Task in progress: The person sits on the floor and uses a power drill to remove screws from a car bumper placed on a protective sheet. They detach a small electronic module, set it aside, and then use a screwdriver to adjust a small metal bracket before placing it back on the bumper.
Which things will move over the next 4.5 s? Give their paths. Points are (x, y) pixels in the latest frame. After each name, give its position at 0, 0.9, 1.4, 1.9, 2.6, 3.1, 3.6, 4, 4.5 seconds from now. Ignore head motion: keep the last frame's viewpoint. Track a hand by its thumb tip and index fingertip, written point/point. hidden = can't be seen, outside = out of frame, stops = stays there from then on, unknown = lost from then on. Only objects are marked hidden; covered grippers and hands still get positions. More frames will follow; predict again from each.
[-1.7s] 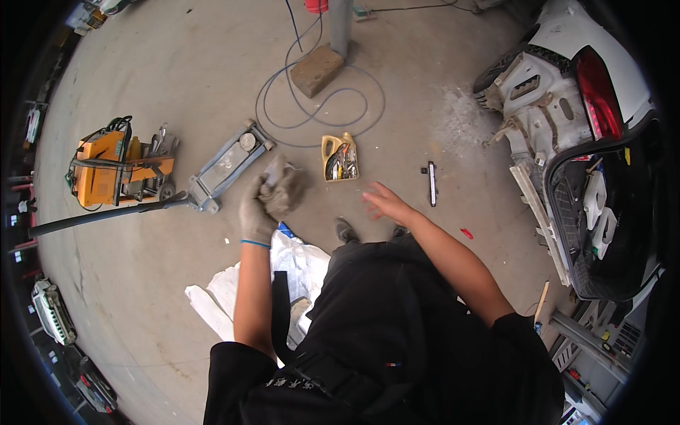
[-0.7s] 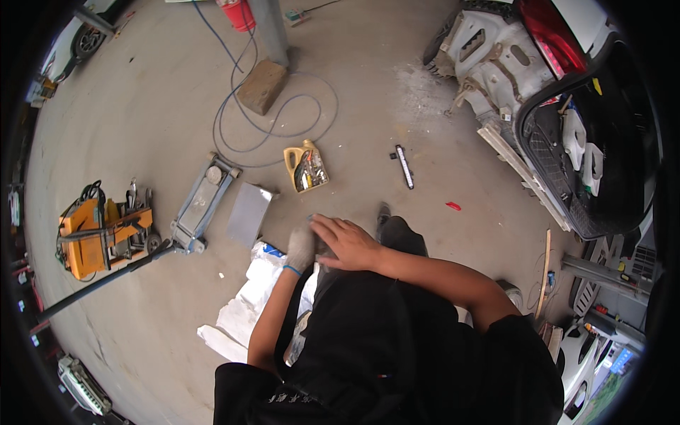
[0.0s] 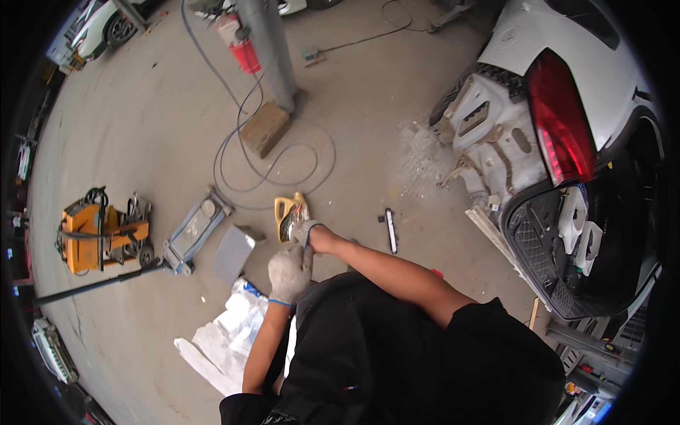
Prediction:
left hand: (310, 250)/(303, 258) (305, 105)/(299, 115) (275, 107)/(273, 113) (331, 19)/(329, 26) outside (340, 11)/(340, 14) (297, 9)/(302, 11) (269, 20)/(275, 20) (208, 35)/(213, 35)
right hand: (297, 240)/(289, 240) (406, 134)/(409, 142) (409, 145)/(409, 153) outside (413, 30)/(414, 35) outside outside outside (159, 10)/(156, 14)

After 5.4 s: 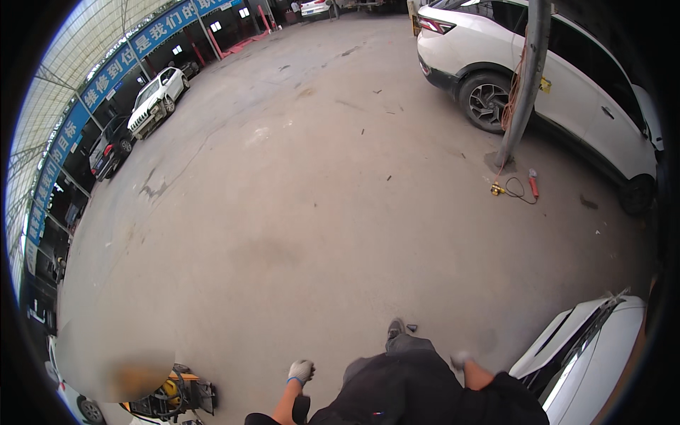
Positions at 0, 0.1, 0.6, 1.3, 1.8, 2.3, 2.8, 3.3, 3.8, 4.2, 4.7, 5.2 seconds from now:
left hand: (308, 363)/(312, 364) (316, 339)/(319, 341) (315, 261)/(316, 265) (319, 131)/(320, 133) (321, 108)/(322, 110) (339, 68)/(340, 70) (351, 66)/(352, 67) (360, 43)/(360, 44) (365, 47)/(365, 48) (365, 29)/(366, 31) (371, 30)/(371, 30) (375, 25)/(375, 26)
right hand: (452, 361)/(456, 359) (431, 301)/(435, 300) (411, 219)/(414, 221) (376, 94)/(379, 99) (394, 115)/(396, 117) (387, 72)/(389, 75) (390, 52)/(392, 55) (399, 57)/(399, 59) (394, 25)/(396, 27) (400, 41)/(400, 42) (394, 21)/(395, 23) (403, 32)/(404, 33)

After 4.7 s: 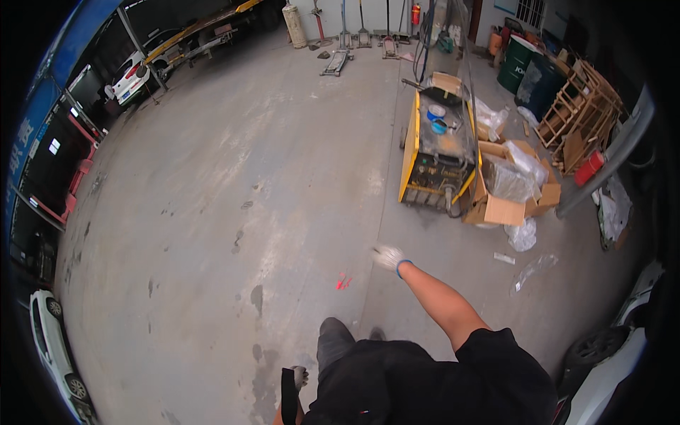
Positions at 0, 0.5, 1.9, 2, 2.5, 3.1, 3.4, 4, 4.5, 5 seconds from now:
grey work glove with blue cuff: hidden hidden (373, 31) (387, 36) (429, 33) (465, 44) (467, 29) (458, 12) (451, 6) (467, 5)
grey work glove with blue cuff: hidden hidden hidden hidden (423, 29) (461, 35) (460, 16) (455, 11) (449, 5) hidden
left hand: (303, 368)/(304, 370) (262, 237)/(264, 240) (379, 26)/(380, 29) (392, 29)/(391, 32) (429, 24)/(433, 27) (458, 25)/(459, 28) (461, 17)/(459, 19) (455, 10)/(454, 11) (450, 4)/(449, 4) (470, 4)/(469, 2)
right hand: (374, 257)/(376, 255) (413, 277)/(418, 281) (379, 32)/(376, 34) (390, 27)/(389, 30) (432, 30)/(430, 34) (471, 43)/(468, 44) (470, 28)/(467, 28) (457, 12)/(457, 12) (453, 5)/(453, 6) (465, 5)/(465, 6)

